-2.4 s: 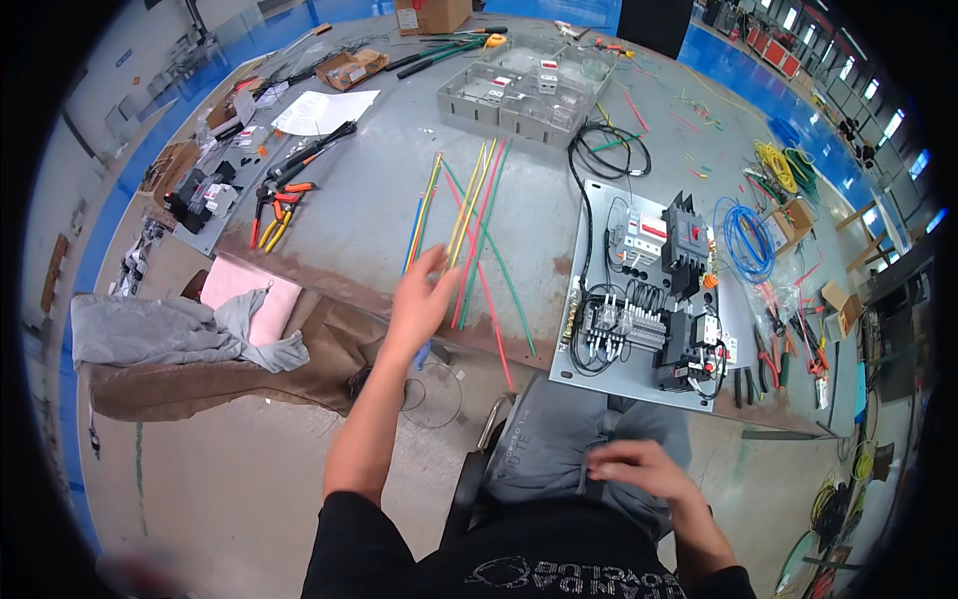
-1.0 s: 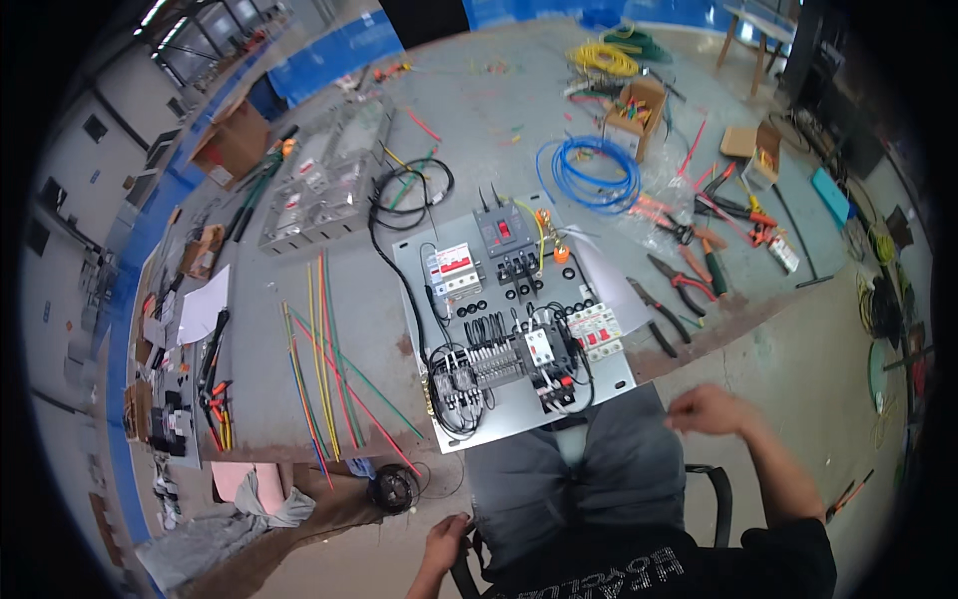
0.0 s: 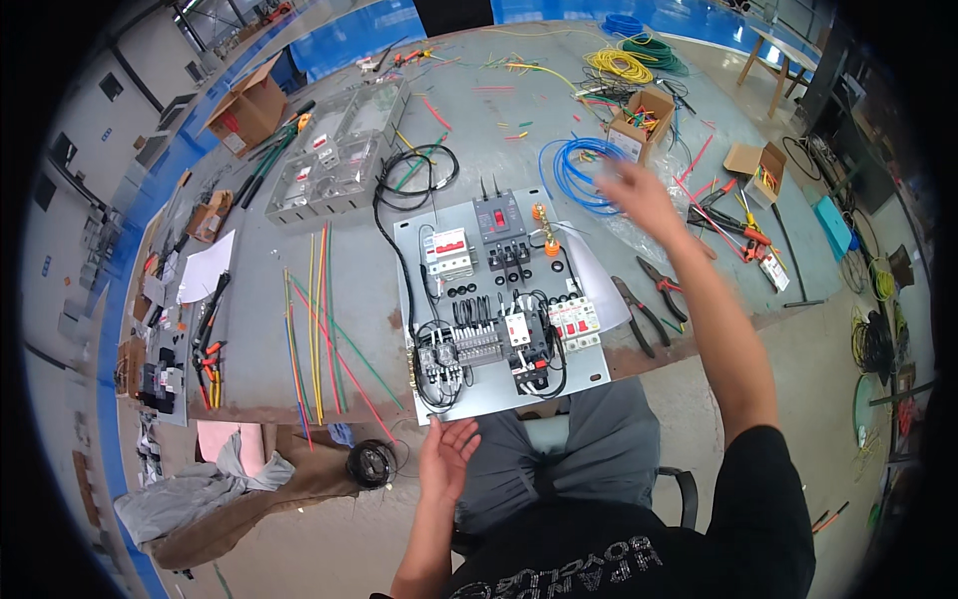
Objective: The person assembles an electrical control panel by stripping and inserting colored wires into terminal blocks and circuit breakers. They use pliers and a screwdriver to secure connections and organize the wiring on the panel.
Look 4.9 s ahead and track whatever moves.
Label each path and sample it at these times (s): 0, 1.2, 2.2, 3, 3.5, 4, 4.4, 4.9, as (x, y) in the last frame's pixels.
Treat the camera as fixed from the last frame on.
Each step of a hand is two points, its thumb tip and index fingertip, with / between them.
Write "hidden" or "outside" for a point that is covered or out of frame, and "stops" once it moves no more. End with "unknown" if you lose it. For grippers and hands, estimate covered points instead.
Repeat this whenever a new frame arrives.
electrical control panel: (498, 304) (507, 341) (512, 339) (516, 365) (513, 358) stops
white wiring diagram sheet: (596, 282) (631, 271) (499, 190) (478, 272) (468, 260) (491, 206) (541, 200) (548, 206)
dark-handled cutting pliers: (639, 314) (639, 314) (639, 314) (631, 232) (637, 240) stops
left hand: (428, 420)/(455, 417) (448, 458)/(480, 454) (507, 447)/(535, 438) (471, 462)/(490, 449) (468, 462)/(484, 451) (472, 474)/(484, 462) (470, 475)/(488, 464) (454, 481)/(473, 470)
right hand: (597, 185)/(608, 166) (672, 266)/(686, 228) (619, 182)/(625, 161) (630, 245)/(627, 217) (554, 269)/(535, 236) (550, 206)/(552, 209) (579, 211)/(585, 229) (577, 240)/(598, 260)

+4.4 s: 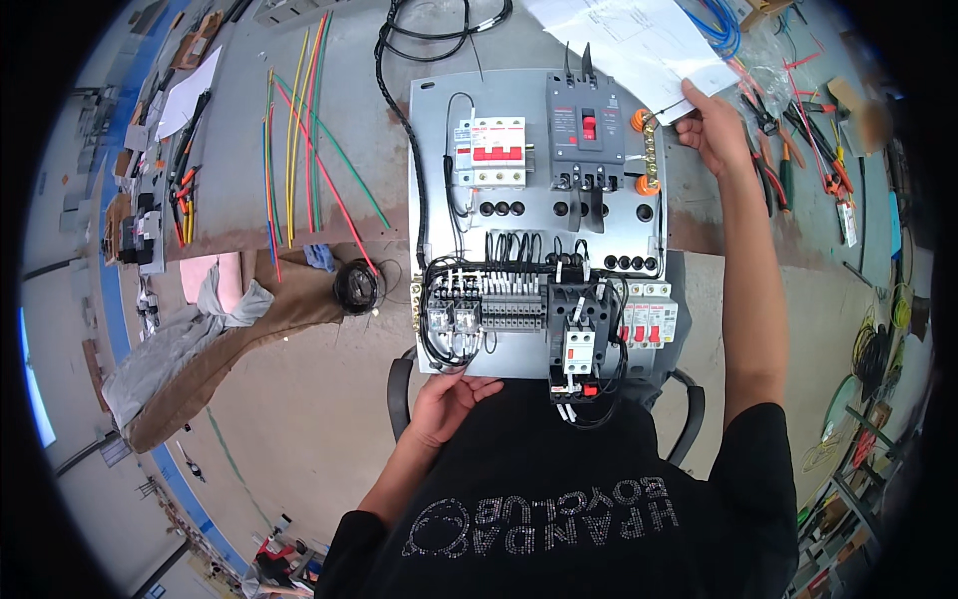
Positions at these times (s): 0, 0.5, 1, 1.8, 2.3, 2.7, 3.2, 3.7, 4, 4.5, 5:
white wiring diagram sheet: (636, 42) (644, 63) stops
left hand: (456, 366)/(479, 353) (437, 369)/(461, 355) (404, 345)/(436, 331) (426, 360)/(443, 350) (427, 364)/(415, 330) (456, 330)/(454, 302) (555, 270)/(562, 245) (557, 272)/(560, 246) (562, 277)/(566, 252) (552, 265)/(553, 238) (367, 188)/(355, 172)
right hand: (684, 78)/(681, 102) (674, 118)/(688, 152) (668, 276)/(676, 286) (649, 314)/(637, 321) (643, 318)/(633, 322) (730, 246)/(733, 245) (663, 244)/(678, 242) (645, 223)/(658, 225) (635, 229)/(650, 223) (648, 231)/(667, 228) (659, 233)/(673, 233)

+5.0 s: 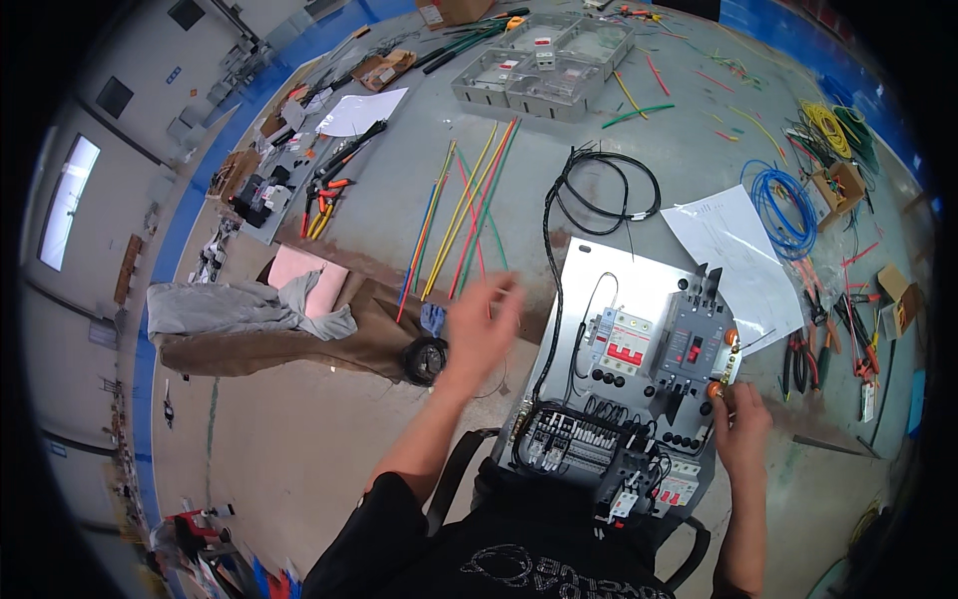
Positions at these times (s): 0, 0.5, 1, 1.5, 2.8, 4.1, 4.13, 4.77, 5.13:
yellow wire with looped end: (433, 214) (433, 214) (432, 198) (423, 200) (714, 381) (487, 244) stops
red wire with looped end: (415, 262) (415, 262) (415, 262) (415, 262) (415, 262) (414, 248) (415, 247) (382, 225) (496, 196)
left hand: (519, 293)/(513, 276) (404, 238)/(396, 243) (402, 237)/(396, 240) (391, 236)/(391, 241) (592, 429)/(596, 438) (400, 303)/(397, 316) (398, 301)/(395, 313) (363, 299)/(371, 297) (450, 341)/(453, 337)

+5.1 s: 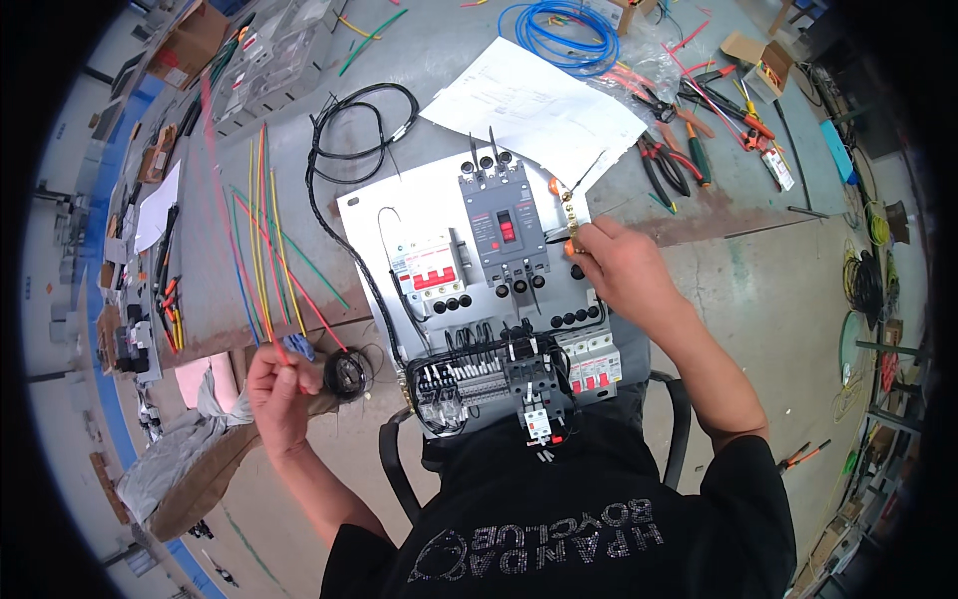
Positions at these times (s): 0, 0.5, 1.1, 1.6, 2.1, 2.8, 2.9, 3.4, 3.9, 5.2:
red wire with looped end: (232, 222) (507, 208) (520, 231) (279, 233) (271, 241) stops
blue wire with looped end: (242, 292) (242, 292) (242, 292) (242, 292) (241, 284) (208, 282) (203, 275) (554, 245) (627, 311) (613, 313)
left hand: (286, 367)/(289, 360) (452, 377)/(456, 369) (469, 380)/(472, 374) (309, 311)/(311, 314) (259, 323)/(251, 332) (233, 331)/(237, 332) (241, 330)/(244, 328) (489, 362)/(491, 358) (539, 293)/(535, 287) (556, 242)/(574, 219)
right hand: (577, 256)/(586, 248) (581, 257)/(591, 244) (575, 262)/(583, 239) (581, 250)/(602, 247) (588, 256)/(592, 247) (592, 252)/(587, 244) (609, 238)/(606, 227) (611, 214)/(596, 215) (617, 305)/(615, 318) (602, 324)/(602, 323)

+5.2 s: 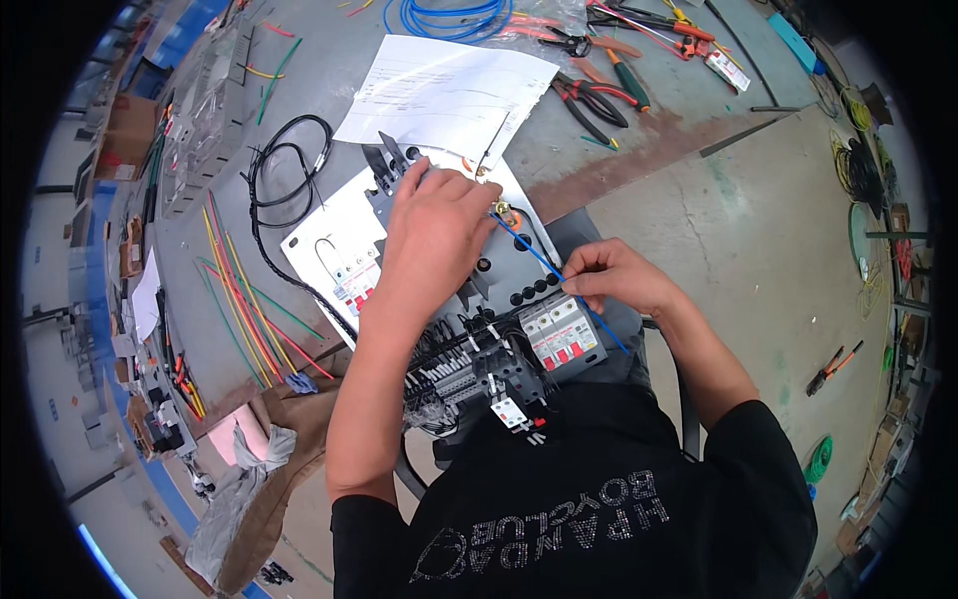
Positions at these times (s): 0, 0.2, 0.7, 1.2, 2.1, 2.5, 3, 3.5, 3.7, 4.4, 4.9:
blue wire with looped end: (561, 280) (561, 279) (557, 276) (558, 272) (553, 272) (555, 267) (538, 282) (578, 334) (575, 334) (549, 372) (540, 377)
left hand: (485, 221)/(496, 192) (489, 228)/(496, 201) (497, 226)/(495, 207) (490, 217)/(488, 188) (493, 223)/(486, 183) (479, 199)/(456, 143) (439, 192)/(490, 212) (502, 221)/(538, 219) (489, 224)/(514, 237) (489, 247)/(502, 267) (500, 250)/(511, 273)
right hand: (568, 288)/(569, 288) (568, 287)/(570, 287) (567, 286)/(569, 291) (561, 281)/(567, 289) (563, 283)/(571, 291) (573, 294)/(583, 297) (566, 300)/(576, 302) (539, 278)/(536, 271) (536, 286)/(527, 275) (540, 319)/(528, 298) (545, 324)/(533, 301)

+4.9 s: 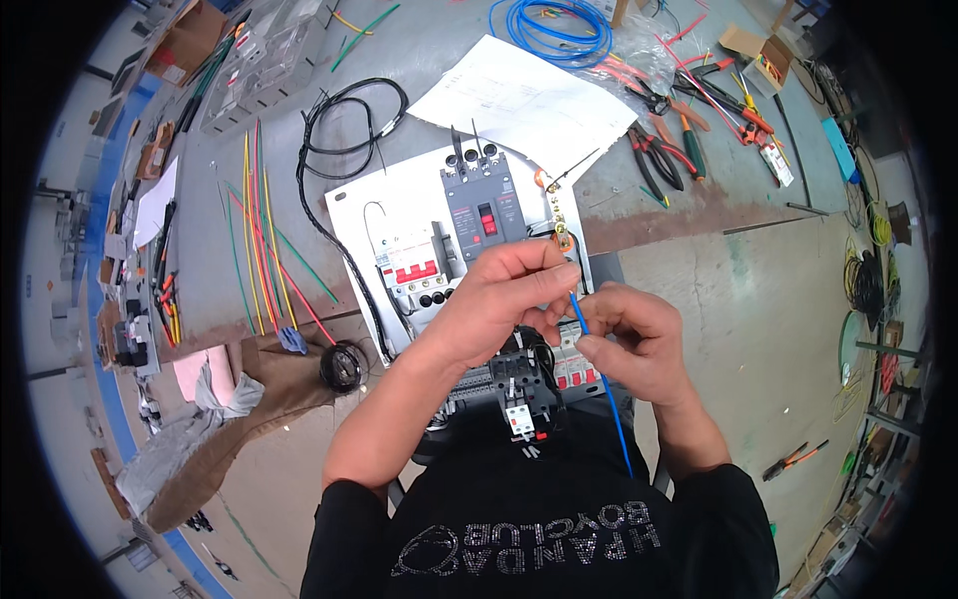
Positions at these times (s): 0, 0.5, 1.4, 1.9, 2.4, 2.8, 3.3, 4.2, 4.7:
blue wire with looped end: (606, 382) (606, 385) (568, 368) (561, 379) (605, 369) (634, 311) (650, 274) (573, 262) (568, 263)
left hand: (568, 265)/(569, 289) (561, 273)/(563, 301) (560, 303)/(553, 340) (566, 318)/(557, 352) (576, 360)/(596, 331) (592, 313)/(601, 295) (542, 263)/(552, 252) (555, 303)/(554, 282) (564, 306)/(561, 268)
right hand: (582, 344)/(578, 320) (582, 348)/(582, 330) (569, 382)/(565, 361) (559, 394)/(557, 377) (594, 384)/(596, 363) (634, 328)/(639, 309) (682, 289)/(691, 274) (576, 274)/(578, 265) (575, 279)/(578, 265)

